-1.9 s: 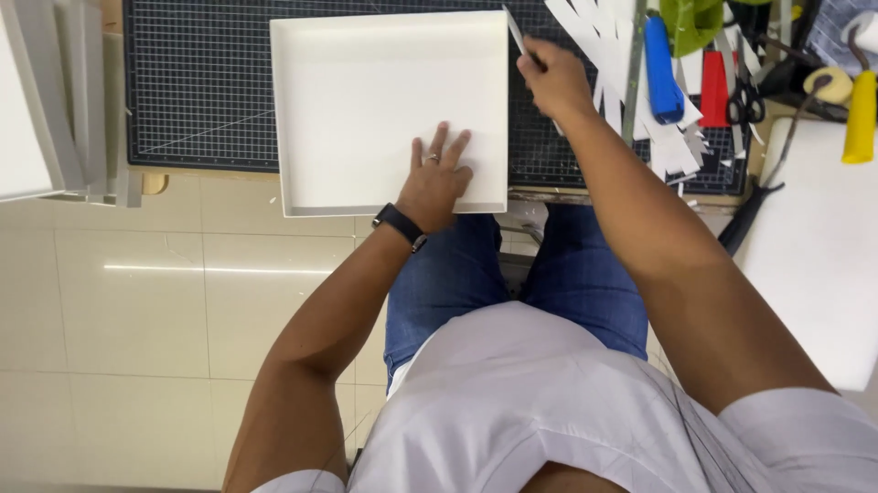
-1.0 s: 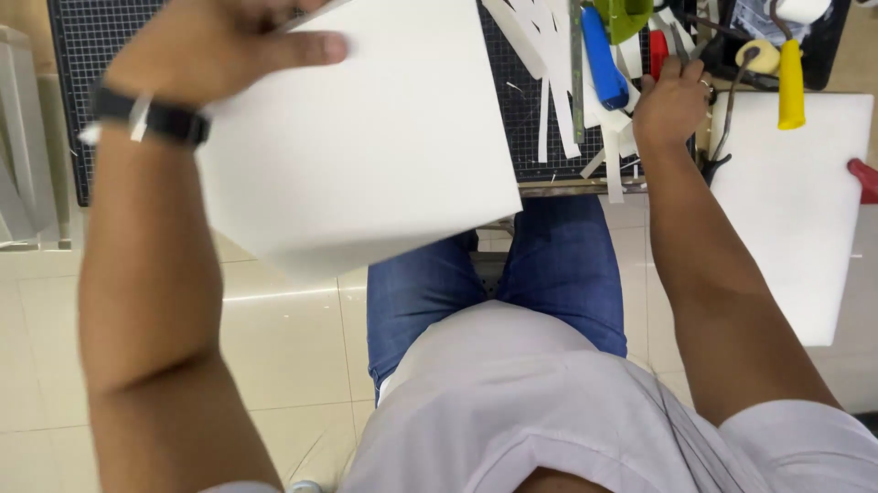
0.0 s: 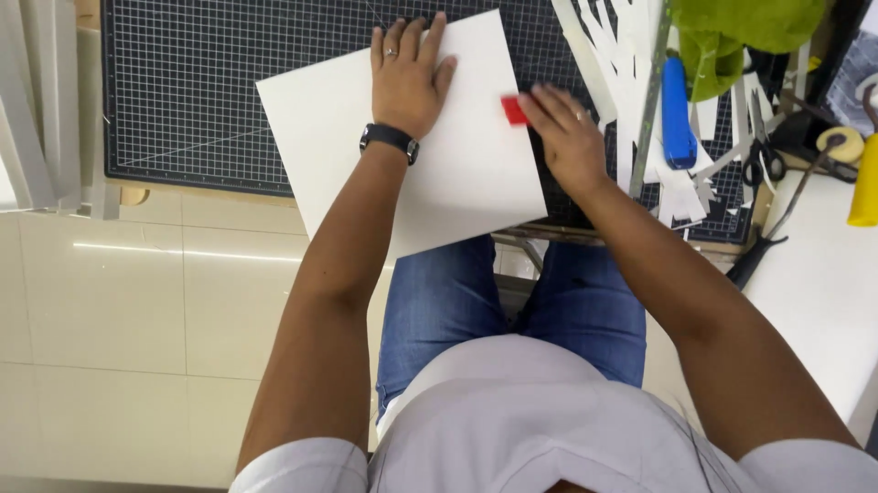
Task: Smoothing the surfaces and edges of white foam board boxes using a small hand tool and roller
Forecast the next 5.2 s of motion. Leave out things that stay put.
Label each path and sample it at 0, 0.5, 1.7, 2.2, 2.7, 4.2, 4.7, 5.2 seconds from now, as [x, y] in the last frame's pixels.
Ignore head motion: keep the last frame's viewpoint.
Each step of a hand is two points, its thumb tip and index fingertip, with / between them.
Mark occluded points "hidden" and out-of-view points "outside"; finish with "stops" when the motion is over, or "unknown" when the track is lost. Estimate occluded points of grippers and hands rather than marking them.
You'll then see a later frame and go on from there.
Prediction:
red plastic squeegee: [519, 110] [489, 8] [603, 176] [562, 163] [557, 161] [554, 135] [528, 51] [504, 23]
right hand: [543, 118]/[523, 100] [523, 24]/outside [582, 185]/[601, 166] [547, 168]/[566, 159] [543, 169]/[563, 160] [538, 141]/[560, 137] [515, 33]/[522, 43] outside

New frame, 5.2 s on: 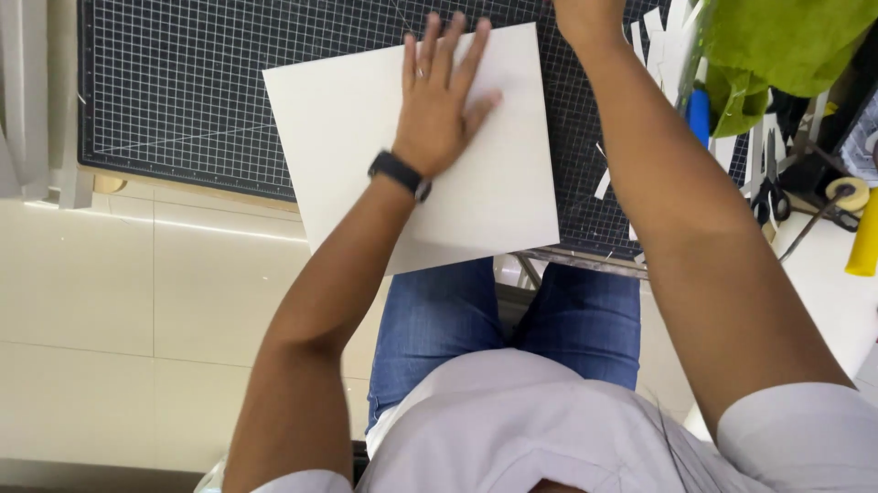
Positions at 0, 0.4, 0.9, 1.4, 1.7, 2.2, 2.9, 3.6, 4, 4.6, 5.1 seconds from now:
white foam board box: [416, 153] [419, 161] [421, 182] [421, 178] [420, 177] [419, 177] [420, 177] [421, 180] [423, 181] [396, 162] [365, 163]
red plastic squeegee: [544, 53] [526, 26] [605, 78] [593, 70] [594, 71] [592, 71] [587, 69] [582, 70] [588, 62] [587, 139] [475, 320]
left hand: [500, 91]/[483, 26] [406, 290]/[401, 273] [394, 259]/[379, 250] [393, 256]/[366, 274] [392, 255]/[366, 272] [392, 255]/[367, 266] [394, 255]/[367, 266] [395, 256]/[370, 271] [394, 260]/[366, 261] [349, 213]/[331, 206] [264, 144]/[232, 143]
right hand: outside/[565, 8] [499, 20]/[514, 10] [596, 68]/[597, 60] [586, 52]/[594, 35] [589, 55]/[589, 47] [587, 55]/[589, 43] [583, 55]/[579, 44] [581, 47]/[571, 48] [599, 30]/[588, 33] [567, 143]/[570, 129] [473, 328]/[457, 305]

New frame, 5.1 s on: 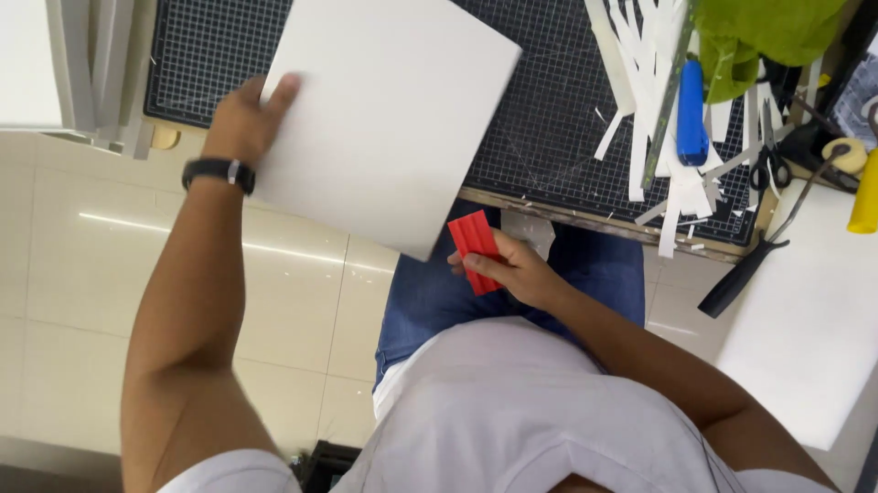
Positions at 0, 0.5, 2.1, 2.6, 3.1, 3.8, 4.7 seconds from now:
white foam board box: [381, 110] hidden hidden hidden [420, 82] stops
red plastic squeegee: [476, 252] [617, 89] [569, 121] [566, 102] outside outside hidden
right hand: [473, 257]/[460, 240] [615, 96]/[615, 100] [552, 127]/[566, 129] [549, 108]/[567, 113] outside outside unknown

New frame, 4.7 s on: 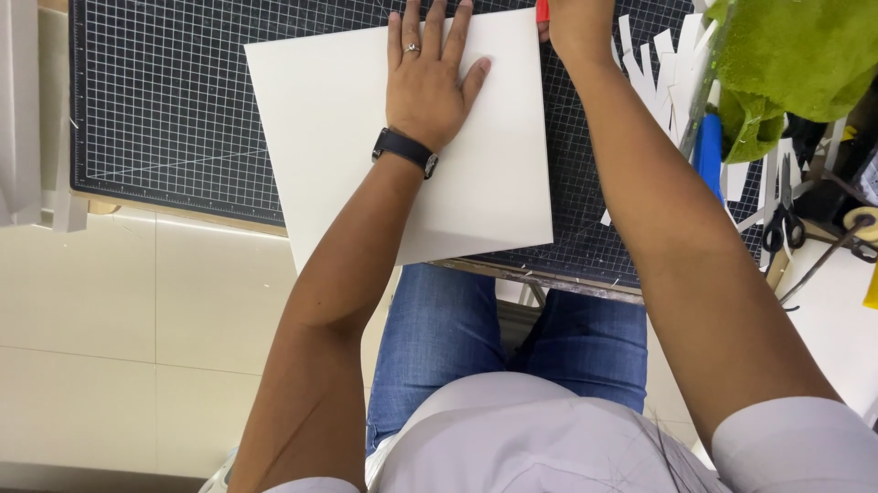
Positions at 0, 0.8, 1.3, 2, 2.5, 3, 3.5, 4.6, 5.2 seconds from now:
white foam board box: [405, 140] [404, 139] [408, 142] [409, 139] [410, 142] [414, 133] [424, 153] [362, 193] [368, 231]
red plastic squeegee: hidden hidden [589, 8] [583, 7] [547, 52] [584, 232] [576, 235] hidden hidden
left hand: [488, 55]/outside [488, 56]/outside [489, 57]/[467, 1] [486, 54]/[468, 0] [484, 55]/[461, 9] [498, 101]/[487, 71] [487, 235]/[481, 195] [338, 292]/[298, 271] [353, 309]/[307, 277]

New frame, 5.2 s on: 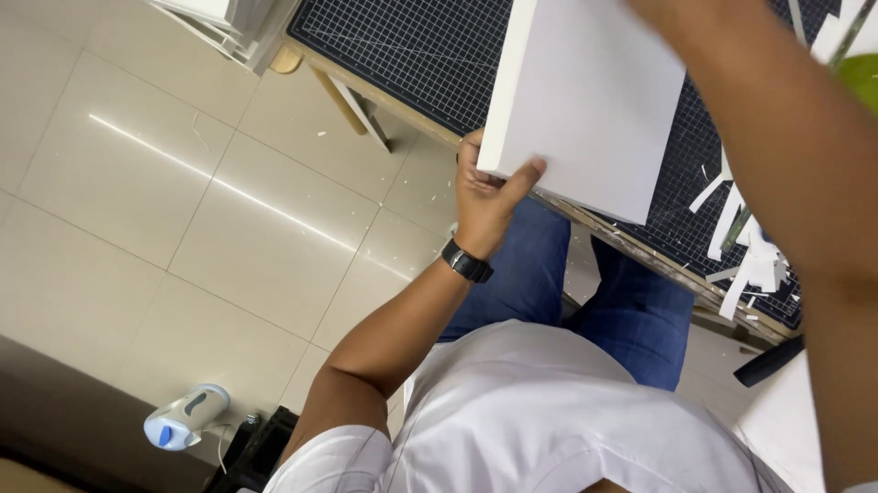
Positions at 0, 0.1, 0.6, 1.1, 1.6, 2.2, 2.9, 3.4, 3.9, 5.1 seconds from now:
white foam board box: [587, 96] [579, 114] [591, 86] [640, 89] [600, 190] [586, 192] stops
red plastic squeegee: hidden [495, 49] [688, 18] [799, 170] [764, 195] [720, 141] [718, 166] [765, 122] [752, 116] [742, 133]
left hand: [539, 163]/[499, 134] [541, 161]/[502, 133] [533, 124]/[499, 96] outside [749, 140]/[715, 115] [697, 142]/[699, 129] [688, 137]/[693, 130] [699, 137]/[706, 128] stops
right hand: [554, 23]/[528, 27] [541, 48]/[514, 52] [691, 51]/[702, 37] [800, 179]/[810, 176] [760, 195]/[765, 187] [740, 153]/[739, 131] [735, 173]/[733, 158] [768, 112]/[762, 117] [756, 104]/[755, 104] [744, 145]/[752, 132]

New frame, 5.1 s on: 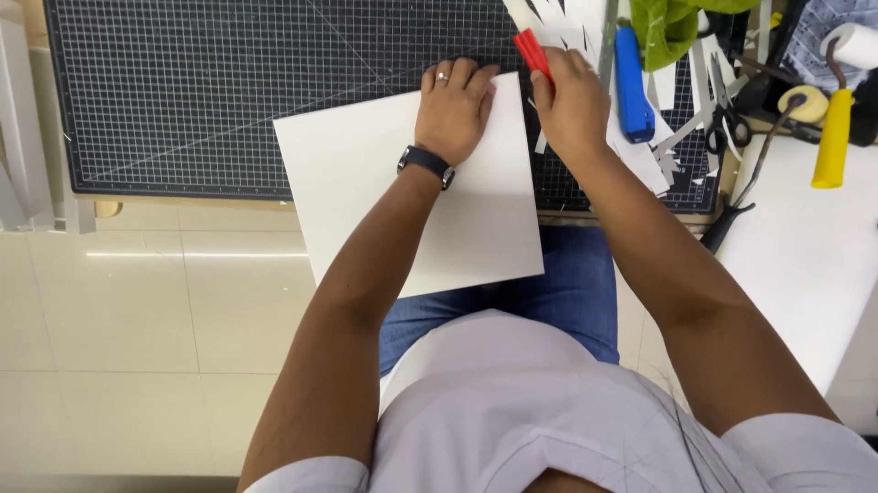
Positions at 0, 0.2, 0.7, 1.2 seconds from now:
red plastic squeegee: [532, 55] [524, 57] [695, 68] [685, 94]
left hand: [490, 85]/[495, 65] [483, 82]/[491, 59] [336, 203]/[311, 187] [320, 235]/[319, 231]
right hand: [540, 68]/[543, 48] [542, 86]/[532, 50] [680, 79]/[706, 57] [680, 112]/[714, 88]

